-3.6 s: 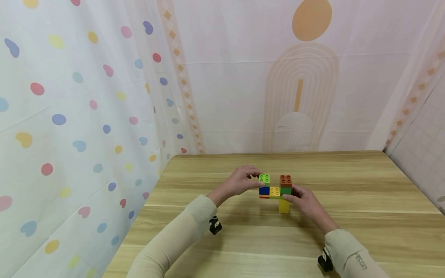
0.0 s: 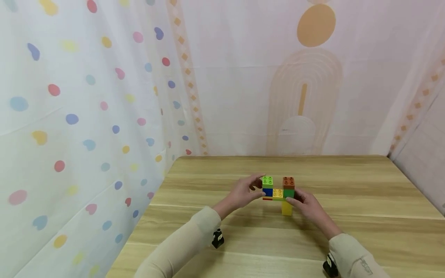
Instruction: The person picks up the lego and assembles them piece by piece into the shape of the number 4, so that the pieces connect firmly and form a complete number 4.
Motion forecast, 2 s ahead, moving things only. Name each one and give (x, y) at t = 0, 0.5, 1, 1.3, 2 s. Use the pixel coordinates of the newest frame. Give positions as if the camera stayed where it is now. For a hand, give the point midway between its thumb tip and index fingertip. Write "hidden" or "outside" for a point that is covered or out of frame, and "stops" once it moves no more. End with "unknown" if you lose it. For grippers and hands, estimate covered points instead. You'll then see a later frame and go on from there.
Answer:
brown lego brick: (289, 183) (286, 177) (279, 176) (278, 178) (276, 183)
lime green lego brick: (268, 181) (266, 177) (261, 174) (260, 177) (258, 182)
multicolored lego assembly: (280, 196) (279, 194) (273, 194) (272, 196) (270, 200)
left hand: (255, 183) (253, 184) (248, 185) (247, 188) (246, 192)

